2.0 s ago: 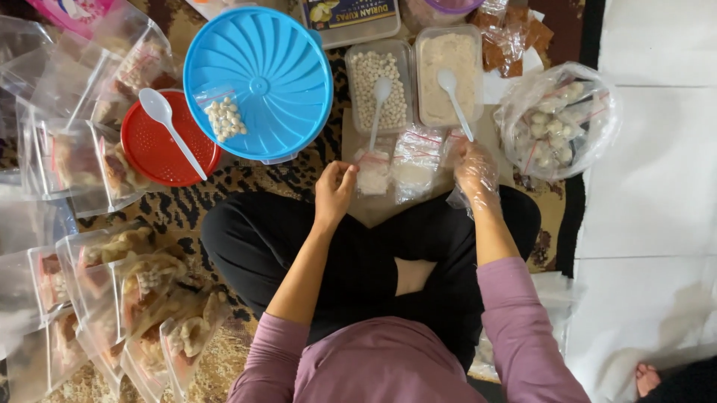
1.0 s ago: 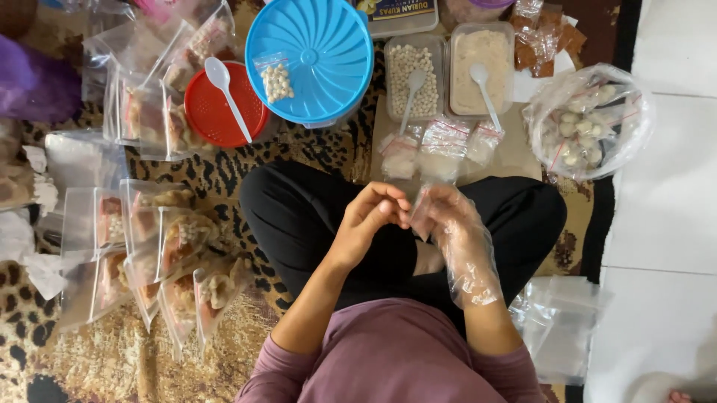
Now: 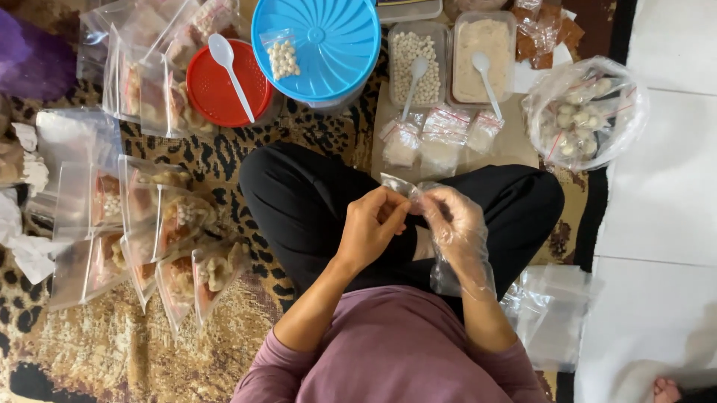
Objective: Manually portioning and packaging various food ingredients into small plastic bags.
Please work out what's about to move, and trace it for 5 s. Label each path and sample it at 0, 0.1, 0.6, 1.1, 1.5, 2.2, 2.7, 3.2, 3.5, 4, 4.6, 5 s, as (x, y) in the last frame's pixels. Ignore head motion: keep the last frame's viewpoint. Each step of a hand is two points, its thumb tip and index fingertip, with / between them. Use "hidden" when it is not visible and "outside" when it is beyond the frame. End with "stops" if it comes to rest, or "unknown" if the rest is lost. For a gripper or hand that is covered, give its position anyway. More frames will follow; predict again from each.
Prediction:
small clear zip bag: (400, 190) (402, 188) (405, 207) (411, 208) (411, 207) (416, 197) (388, 158) (387, 137) stops
white plastic spoon: (486, 81) (486, 81) (486, 81) (486, 81) (486, 81) (486, 81) (486, 81) (486, 81) (486, 81) (486, 81) (486, 81) (506, 48)
left hand: (407, 205)/(406, 208) (405, 204)/(402, 208) (417, 226)/(416, 192) (424, 218)/(424, 194) (424, 217)/(423, 198) (426, 207)/(426, 185) (401, 167)/(391, 143) (402, 142)/(393, 123) stops
right hand: (417, 197)/(417, 199) (412, 193)/(420, 191) (412, 207)/(414, 198) (415, 207)/(416, 194) (416, 208)/(416, 195) (415, 190)/(424, 183) (443, 161)/(448, 149) (471, 95)/(478, 95) (481, 96)/(481, 100) (405, 119)/(411, 114) (486, 122)/(502, 128) (500, 42)/(505, 31)

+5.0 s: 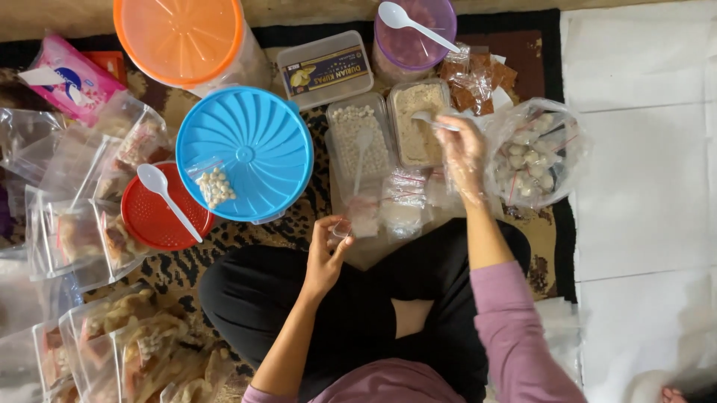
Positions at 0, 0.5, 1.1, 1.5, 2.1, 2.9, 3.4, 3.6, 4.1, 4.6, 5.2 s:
small clear zip bag: (338, 233) (360, 209) (372, 171) (387, 159) (405, 142) (411, 143) (390, 135) (395, 137) (407, 140) stops
white plastic spoon: (438, 123) (449, 118) (439, 140) (458, 140) (467, 139) (429, 142) (449, 138) (455, 134) (467, 135) (436, 139) (430, 139)
left hand: (351, 236)/(340, 219) (370, 216)/(356, 189) (384, 177)/(372, 153) (401, 168)/(391, 140) (416, 150)/(411, 124) (423, 149)/(416, 122) (402, 138)/(391, 117) (406, 142)/(395, 119) (417, 148)/(411, 120) (424, 150)/(415, 121) (425, 142)/(414, 116)
right hand: (430, 126)/(432, 115) (453, 135)/(451, 130) (441, 156)/(437, 150) (487, 134)/(473, 138) (506, 135)/(491, 140) (438, 152)/(434, 147) (467, 126)/(456, 127) (490, 125)/(476, 129) (510, 129)/(490, 135) (449, 130)/(441, 132) (444, 147)/(437, 141)

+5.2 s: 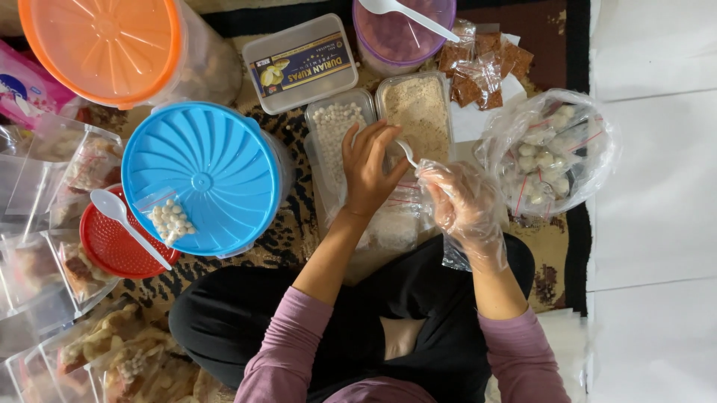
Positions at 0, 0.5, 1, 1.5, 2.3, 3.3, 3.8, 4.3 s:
small clear zip bag: (394, 156) (369, 144) (389, 151) (397, 153) (396, 153) (369, 151) (392, 154) (397, 154)
white plastic spoon: (414, 162) (441, 152) (462, 148) (460, 149) (417, 165) (447, 148) (460, 150) (424, 166)
left hand: (413, 155)/(399, 127) (381, 145)/(369, 117) (405, 161)/(388, 124) (413, 162)/(402, 130) (416, 156)/(397, 120) (392, 158)/(369, 125) (414, 167)/(397, 133) (418, 164)/(403, 131)
right hand: (428, 178)/(420, 170) (461, 146)/(448, 148) (509, 143)/(483, 144) (508, 147)/(485, 147) (428, 188)/(423, 177) (486, 141)/(470, 144) (512, 147)/(491, 149) (437, 178)/(432, 172)

